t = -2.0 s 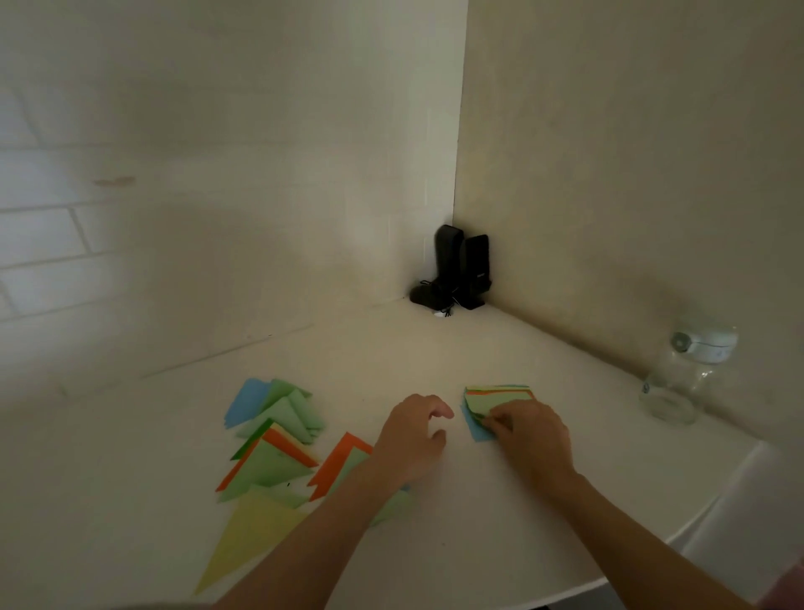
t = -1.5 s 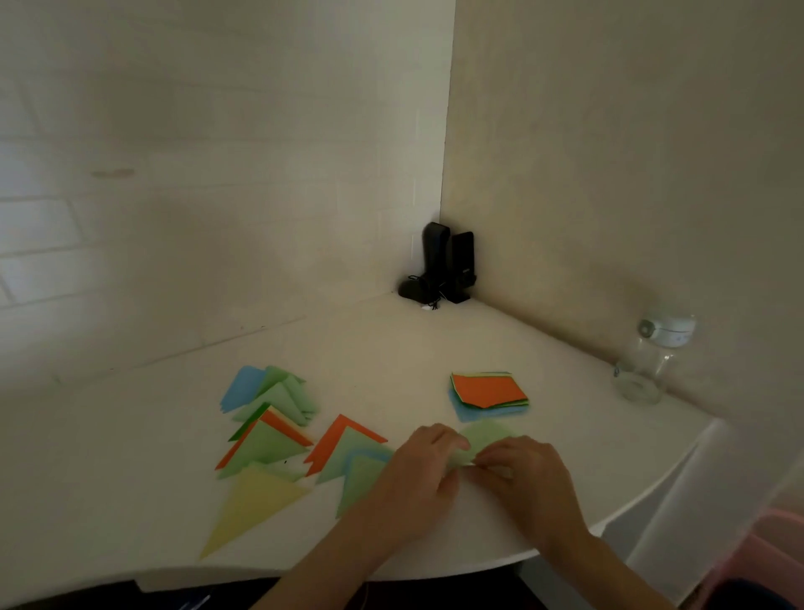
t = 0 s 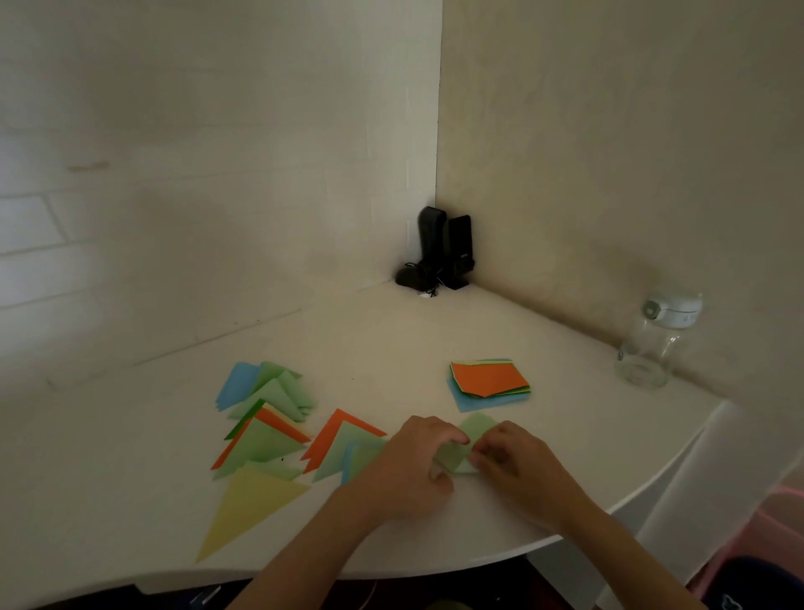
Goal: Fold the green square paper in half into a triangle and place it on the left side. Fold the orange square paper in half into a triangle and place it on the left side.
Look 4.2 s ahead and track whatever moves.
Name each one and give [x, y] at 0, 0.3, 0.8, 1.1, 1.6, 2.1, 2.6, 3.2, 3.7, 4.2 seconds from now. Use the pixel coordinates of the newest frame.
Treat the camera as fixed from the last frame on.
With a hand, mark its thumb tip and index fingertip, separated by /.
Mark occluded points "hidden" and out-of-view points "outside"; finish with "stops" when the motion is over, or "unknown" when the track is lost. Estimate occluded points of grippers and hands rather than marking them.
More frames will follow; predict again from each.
light green paper: [466, 441] [470, 446] [470, 441] [469, 438] [473, 449] [463, 455] [452, 455] [443, 454] [451, 451] [432, 445]
left hand: [443, 471]/[464, 436] [448, 454]/[459, 452] [452, 446]/[445, 431] [469, 448]/[451, 426] [438, 438]/[459, 440] [450, 459]/[453, 446] [444, 446]/[425, 458] [428, 457]/[423, 448] [455, 445]/[435, 422] [418, 436]/[409, 433]
right hand: [469, 454]/[473, 456] [478, 468]/[479, 456] [482, 455]/[487, 464] [472, 454]/[489, 460] [501, 444]/[482, 422] [473, 465]/[468, 460] [462, 452]/[478, 465] [468, 460]/[481, 447] [469, 458]/[475, 453] [481, 439]/[484, 441]

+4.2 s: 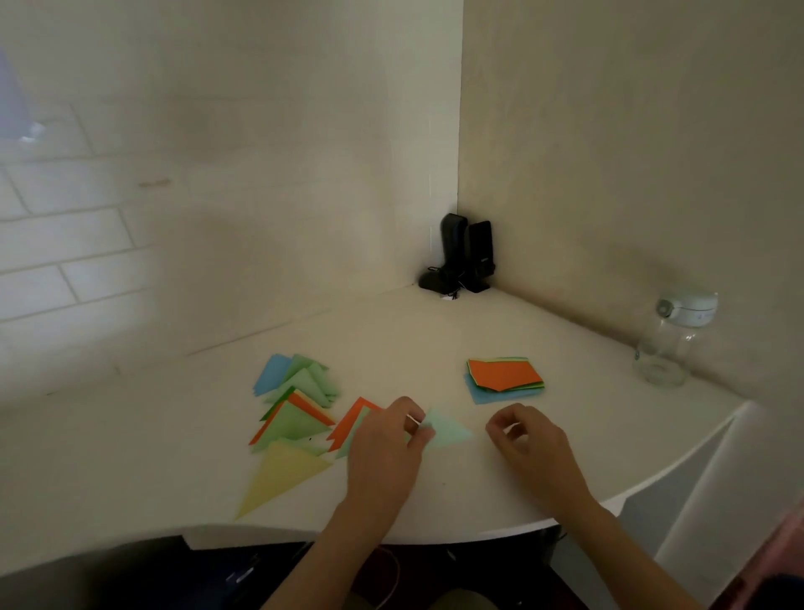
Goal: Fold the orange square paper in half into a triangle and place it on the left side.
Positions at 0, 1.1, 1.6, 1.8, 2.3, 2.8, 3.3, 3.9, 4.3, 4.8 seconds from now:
light green paper: [443, 430] [389, 451] [386, 421] [387, 391] [382, 361] [384, 371] [375, 370] stops
orange paper: [504, 374] [504, 374] [504, 374] [504, 374] [504, 374] [504, 374] [492, 369] [486, 369] [493, 370] [496, 376]
bunch of orange, green and blue paper triangles: [353, 428] [361, 436] [373, 407] [377, 380] [376, 348] stops
left hand: [431, 420]/[422, 417] [391, 475]/[364, 437] [375, 424]/[367, 404] [368, 390]/[369, 381] [371, 359]/[366, 342] [377, 353]/[367, 328] [417, 421]/[425, 406] [413, 425]/[419, 420] [413, 425]/[418, 422] [443, 416]/[453, 395]
right hand: [490, 427]/[493, 429] [398, 458]/[404, 413] [395, 426]/[396, 409] [397, 394]/[399, 378] [387, 362]/[392, 349] [420, 353]/[419, 335] [478, 385]/[480, 377] [492, 383]/[492, 372] [482, 398]/[483, 389] [505, 384]/[506, 384]

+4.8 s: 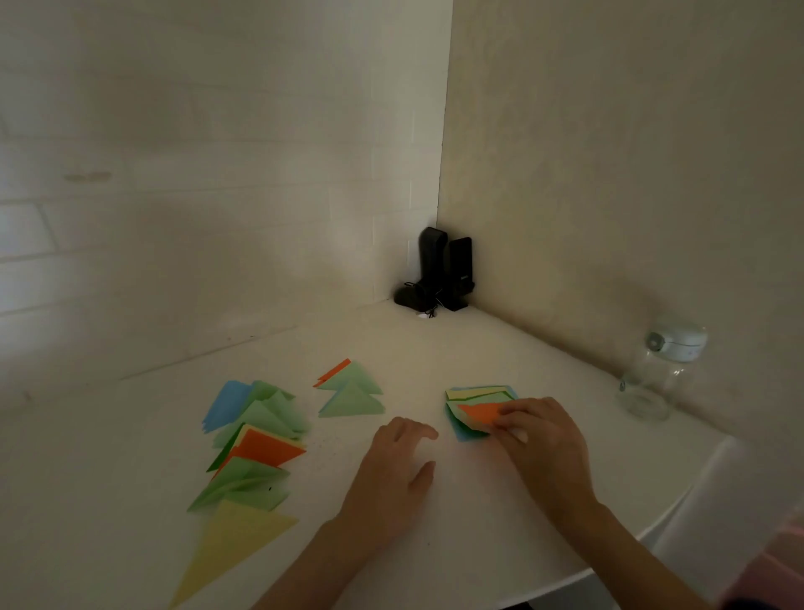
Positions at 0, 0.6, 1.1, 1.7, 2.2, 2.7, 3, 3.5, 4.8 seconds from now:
orange paper: [486, 414] [430, 455] [428, 449] [423, 459] [415, 463] [416, 466] [414, 463] [412, 464] [404, 470]
left hand: [428, 459]/[440, 435] [417, 486]/[409, 484] [424, 482]/[411, 471] [381, 488]/[408, 460] [389, 493]/[407, 456] [401, 488]/[409, 484] [401, 487]/[392, 483] [406, 469]/[386, 476] [386, 486]/[392, 487]
right hand: [496, 423]/[497, 422] [426, 487]/[427, 484] [414, 480]/[423, 462] [431, 475]/[427, 462] [419, 471]/[423, 478] [426, 484]/[428, 483] [418, 505]/[428, 494] [410, 483]/[428, 483] [415, 484]/[415, 472]

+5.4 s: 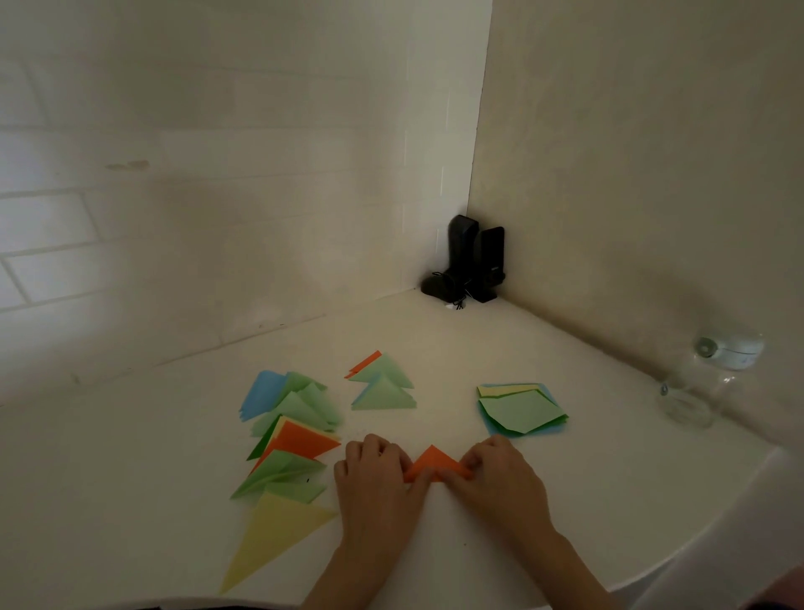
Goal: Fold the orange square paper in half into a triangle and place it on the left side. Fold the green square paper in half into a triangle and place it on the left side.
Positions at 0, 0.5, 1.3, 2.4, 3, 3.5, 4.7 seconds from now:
orange paper: [435, 464] [435, 468] [411, 436] [388, 410] stops
light green paper: [521, 411] [521, 411] [519, 408] [507, 416] [460, 458] [458, 456] [458, 470]
left hand: [432, 461]/[410, 466] [408, 472]/[412, 463] [392, 435]/[400, 429] [444, 442]/[451, 425] [444, 484]/[439, 480] [447, 479]/[432, 476] [442, 491]/[448, 496]
right hand: [437, 463]/[459, 467] [460, 473]/[463, 460] [512, 451]/[510, 429] [512, 436]/[519, 432] [454, 487]/[457, 490] [443, 481]/[466, 475] [470, 486]/[467, 482]

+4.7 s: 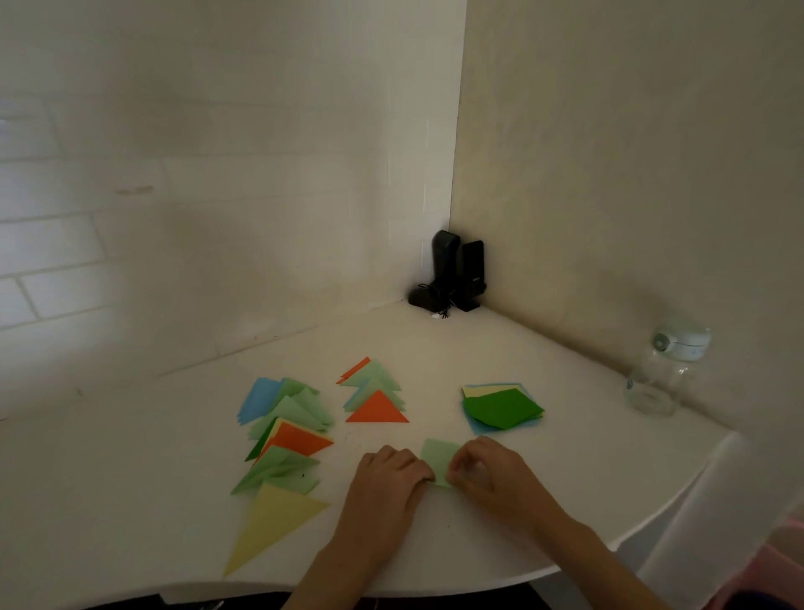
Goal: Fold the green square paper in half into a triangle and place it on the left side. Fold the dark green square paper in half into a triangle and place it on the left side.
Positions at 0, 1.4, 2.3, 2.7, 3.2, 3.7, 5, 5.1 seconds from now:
light green paper: [441, 459] [451, 461] [425, 470] [426, 464] [426, 470] [431, 471] [392, 416] [392, 417]
left hand: [427, 478]/[433, 483] [427, 460]/[439, 461] [412, 475]/[413, 472] [424, 462]/[406, 461] [417, 460]/[404, 453] [421, 455]/[414, 441] [384, 414]/[383, 404] [400, 423]/[398, 412]
right hand: [451, 471]/[450, 470] [470, 482]/[458, 451] [440, 476]/[437, 468] [432, 470]/[451, 480] [439, 478]/[451, 459] [457, 484]/[455, 476] [498, 431]/[499, 433] [493, 437]/[499, 438]

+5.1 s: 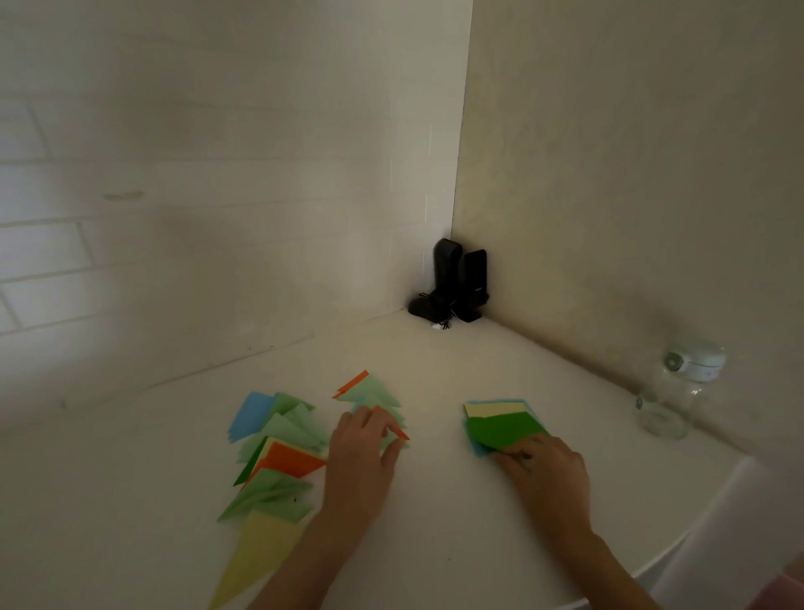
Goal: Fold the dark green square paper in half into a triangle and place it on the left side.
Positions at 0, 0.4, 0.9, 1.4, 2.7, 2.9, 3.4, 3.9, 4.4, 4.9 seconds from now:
light green paper: [391, 439] [375, 439] stops
dark green paper: [505, 430] [460, 463] [445, 482] [438, 479] [436, 505] [435, 504] [435, 502] [439, 506] [439, 506] [415, 504]
left hand: [398, 445]/[397, 433] [422, 495]/[430, 457] [435, 513]/[424, 511] [429, 506]/[424, 499] [424, 520]/[434, 513] [426, 529]/[431, 525] [428, 506]/[409, 509] [417, 504]/[411, 501] [446, 520]/[429, 490] [405, 522]/[401, 522]
right hand: [497, 459]/[503, 461] [458, 485]/[467, 484] [438, 518]/[442, 513] [429, 510]/[445, 500] [443, 510]/[450, 513] [441, 530]/[449, 520] [436, 525]/[458, 535] [449, 529]/[439, 481] [467, 509]/[452, 498] [430, 516]/[436, 512]

